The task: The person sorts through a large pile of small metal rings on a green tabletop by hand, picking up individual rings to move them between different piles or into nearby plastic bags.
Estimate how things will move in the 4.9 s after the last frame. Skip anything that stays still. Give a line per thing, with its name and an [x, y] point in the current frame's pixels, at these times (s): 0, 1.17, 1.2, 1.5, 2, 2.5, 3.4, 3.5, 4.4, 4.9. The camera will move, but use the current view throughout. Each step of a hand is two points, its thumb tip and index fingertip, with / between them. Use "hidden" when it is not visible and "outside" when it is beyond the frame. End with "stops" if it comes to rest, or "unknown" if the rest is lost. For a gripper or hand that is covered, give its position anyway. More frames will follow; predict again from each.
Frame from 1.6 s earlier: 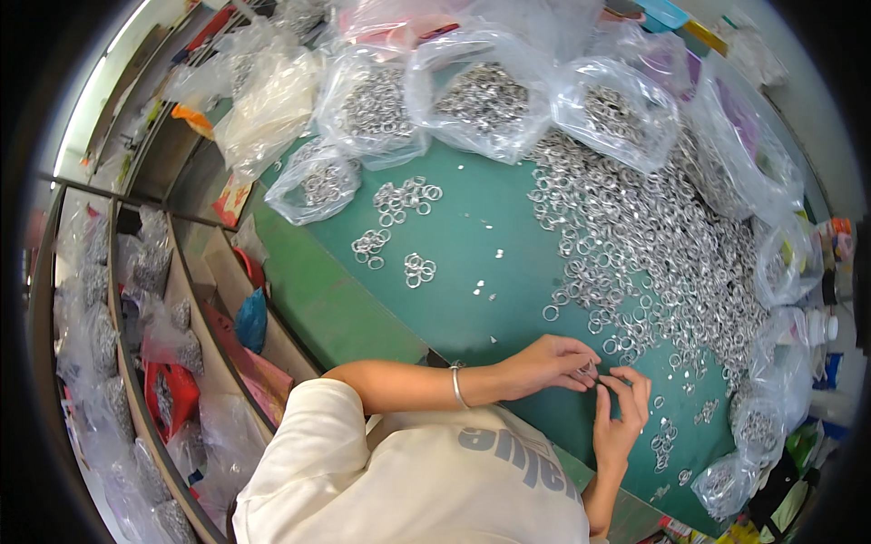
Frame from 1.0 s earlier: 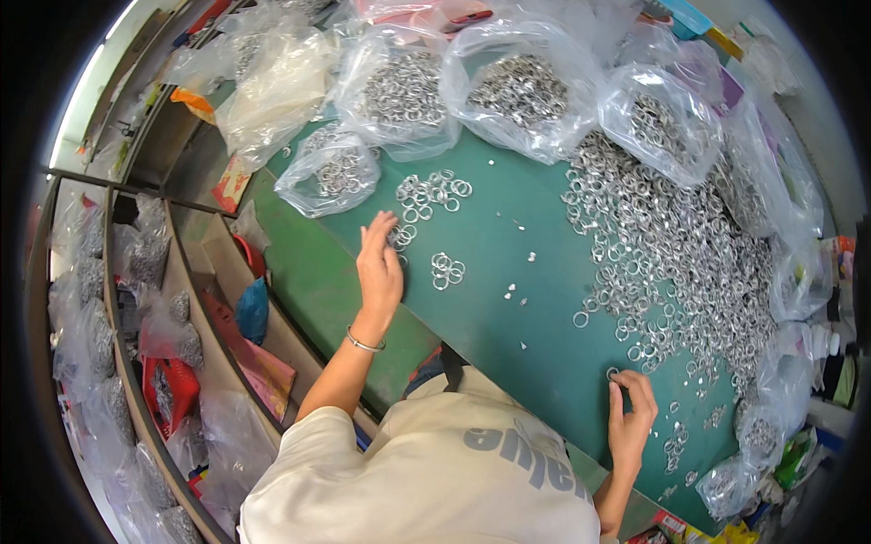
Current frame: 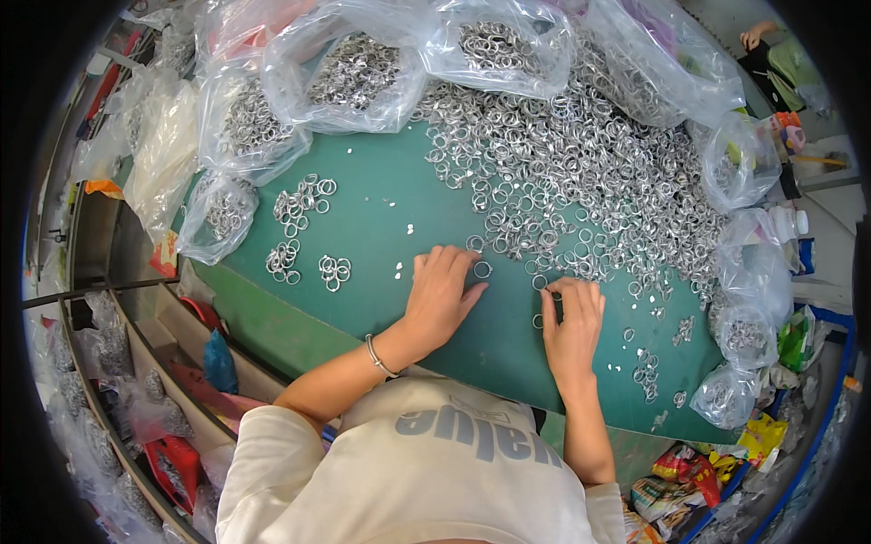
bunch of silver rings: hidden [561, 269] [563, 270] [549, 267] [589, 276] [564, 294] hidden hidden hidden hidden
silver metal ring: hidden hidden hidden hidden hidden hidden hidden hidden [455, 270] [291, 204]
silver metal ring: hidden [474, 245] [474, 245] [500, 226] [511, 226] [502, 243] [486, 275] stops
left hand: [477, 284]/[478, 261] [400, 267]/[400, 239] [422, 270]/[428, 236] [500, 278]/[519, 249] [504, 241]/[513, 214] [511, 290]/[535, 265] [494, 230]/[514, 199] [495, 234]/[519, 206] [449, 271]/[455, 258] [290, 215]/[288, 187]
right hand: [542, 294]/[551, 291] [571, 280]/[582, 257] [572, 282]/[586, 257] [538, 295]/[561, 261] [600, 265]/[602, 247] [547, 290]/[559, 269] [596, 278]/[600, 267] [589, 264]/[591, 254] [532, 302]/[537, 288] [593, 301]/[601, 288]

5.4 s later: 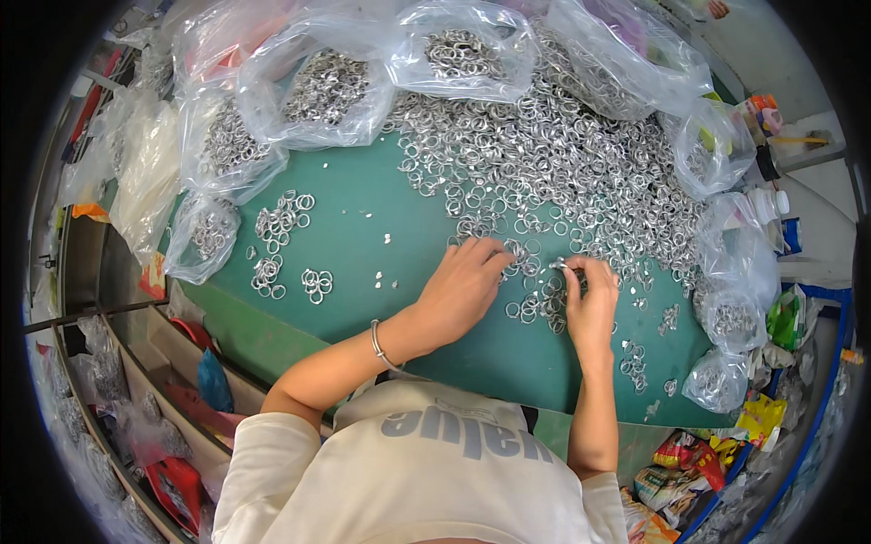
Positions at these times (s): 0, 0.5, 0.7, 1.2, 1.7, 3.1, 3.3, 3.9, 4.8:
small tangled silver rings: [558, 264] [539, 293] [539, 302] [541, 299] [542, 299] [533, 315] [531, 316] [540, 311] [532, 328]
left hand: [493, 278]/[513, 256] [524, 302]/[526, 289] [526, 305]/[531, 295] [523, 305]/[528, 295] [528, 305]/[533, 290] [521, 308]/[530, 306] [520, 307]/[529, 303] [522, 321]/[532, 304] [515, 336]/[520, 324]
right hand: [571, 270]/[571, 263] [549, 293]/[549, 286] [544, 303]/[543, 295] [545, 301]/[548, 292] [544, 307]/[552, 298] [539, 320]/[546, 313] [534, 323]/[541, 317] [540, 318]/[544, 317] [539, 322]/[535, 309]

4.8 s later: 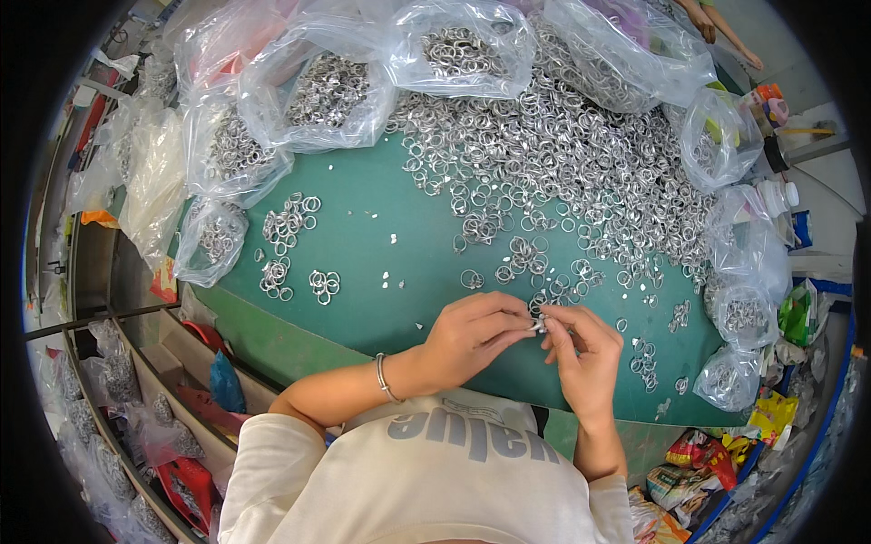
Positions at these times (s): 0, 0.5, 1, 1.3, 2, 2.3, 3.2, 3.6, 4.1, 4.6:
small tangled silver rings: [539, 326] [539, 327] [534, 325] [537, 325] [518, 356] [502, 392] [485, 437] [497, 415] [530, 355] [679, 380]
left hand: [521, 335]/[527, 323] [528, 344]/[526, 335] [525, 339]/[523, 333] [528, 338]/[524, 330] [510, 357]/[503, 352] [496, 391]/[497, 376] [478, 416]/[497, 402] [492, 395]/[510, 384] [487, 319]/[498, 308] [477, 283]/[488, 272]
right hand: [546, 321]/[542, 308] [545, 325]/[547, 315] [543, 329]/[541, 310] [544, 329]/[545, 319] [523, 359]/[523, 346] [506, 389]/[513, 388] [492, 432]/[501, 441] [509, 415]/[512, 421] [533, 352]/[530, 356] [683, 384]/[683, 383]

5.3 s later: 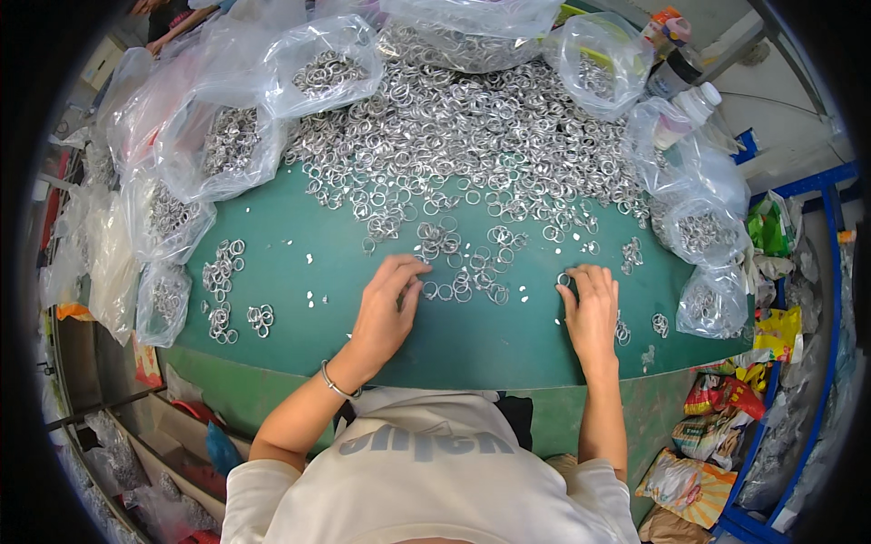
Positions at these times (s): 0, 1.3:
left hand: [419, 282]/[428, 268] [426, 309]/[426, 292]
right hand: [565, 288]/[573, 271] [524, 282]/[525, 271]

